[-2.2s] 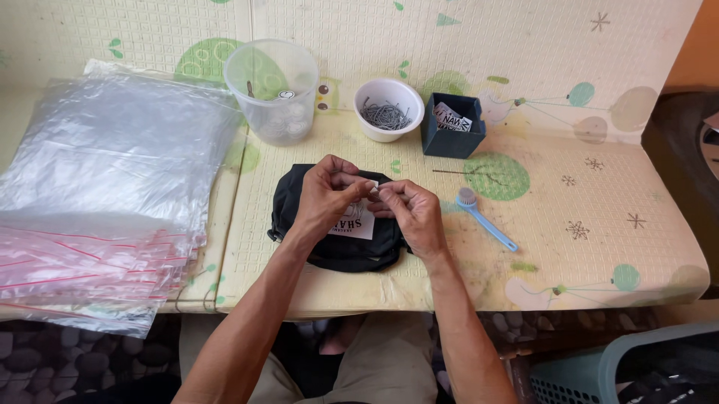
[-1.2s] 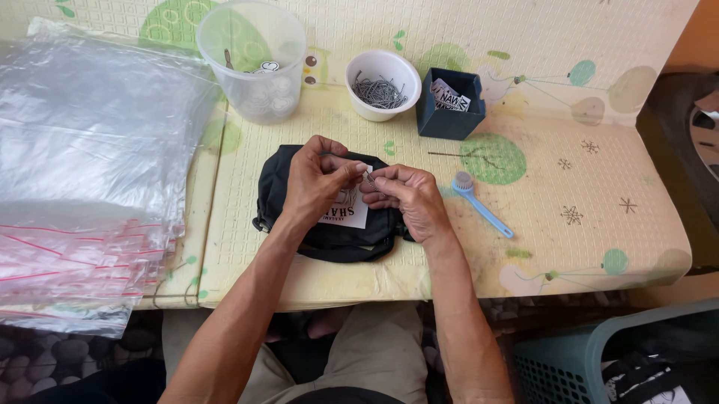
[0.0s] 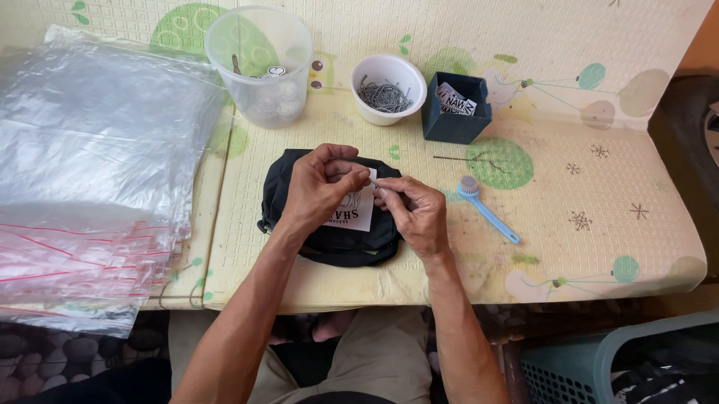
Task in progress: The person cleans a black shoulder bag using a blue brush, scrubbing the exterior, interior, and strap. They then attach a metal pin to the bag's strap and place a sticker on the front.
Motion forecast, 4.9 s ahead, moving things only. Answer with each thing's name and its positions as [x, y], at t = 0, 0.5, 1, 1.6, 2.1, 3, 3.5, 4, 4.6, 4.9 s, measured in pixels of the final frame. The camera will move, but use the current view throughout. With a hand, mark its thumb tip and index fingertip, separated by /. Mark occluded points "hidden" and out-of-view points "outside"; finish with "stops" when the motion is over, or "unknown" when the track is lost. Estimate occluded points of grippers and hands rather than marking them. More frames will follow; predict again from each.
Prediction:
small metal pin: [374, 184] [375, 179] [375, 184] [395, 209] [418, 250] [393, 251] [387, 250] [386, 251] [383, 250] [372, 246]
left hand: [367, 174]/[357, 154] [373, 179]/[363, 164] [376, 182]/[366, 170] [393, 205]/[392, 194] [384, 250]/[382, 238] [382, 257]/[374, 232] [379, 254]/[373, 227] [380, 255]/[373, 228] [372, 253]/[374, 240] [364, 249]/[369, 239]
right hand: [381, 190]/[375, 182] [367, 183]/[375, 174] [376, 187]/[375, 185] [399, 212]/[399, 219] [422, 253]/[420, 258] [399, 245]/[397, 250] [391, 245]/[389, 247] [388, 249]/[385, 249] [392, 249]/[389, 243] [379, 248]/[374, 244]

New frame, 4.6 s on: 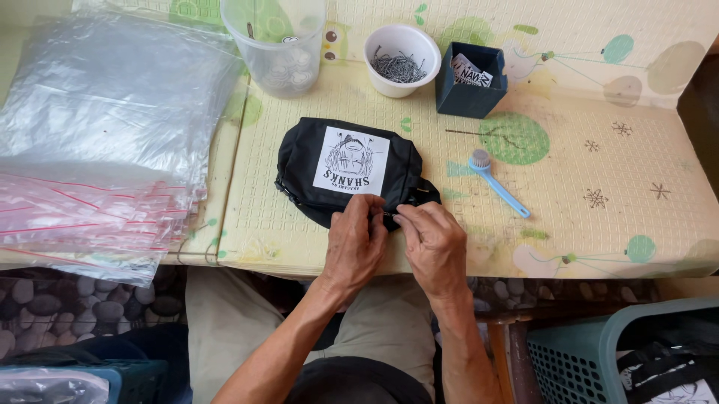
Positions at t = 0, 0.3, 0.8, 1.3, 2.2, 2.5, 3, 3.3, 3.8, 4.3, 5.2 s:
small metal pin: [391, 214] [380, 210] [381, 208] [375, 201] [377, 198] [377, 195] [376, 196] [377, 196] [377, 199] [378, 197] [392, 199]
skull and crossbones sticker tag: hidden hidden hidden hidden hidden hidden hidden [286, 28] outside [340, 177] [370, 202]
left hand: [380, 218]/[382, 205] [372, 214]/[377, 204] [371, 209]/[376, 191] [368, 199]/[370, 188] outside [262, 38]/[265, 33] [266, 41]/[268, 43] [268, 37]/[265, 30] outside [345, 198]/[339, 164] [376, 215]/[366, 202]
right hand: [400, 213]/[397, 207] [386, 211]/[382, 208] [387, 207]/[383, 209] [377, 198]/[377, 203] [384, 198]/[383, 202] [385, 196]/[382, 199] [383, 195]/[381, 198] [384, 195]/[382, 200] [383, 198]/[382, 203] [379, 196]/[381, 201] [391, 199]/[386, 200]

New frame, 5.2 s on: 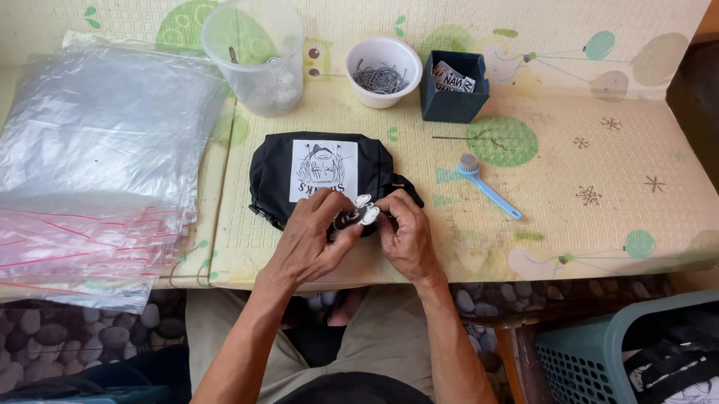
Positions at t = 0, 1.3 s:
skull and crossbones sticker tag: [355, 214] [369, 200]
left hand: [361, 228]/[352, 215] [361, 205]/[370, 199]

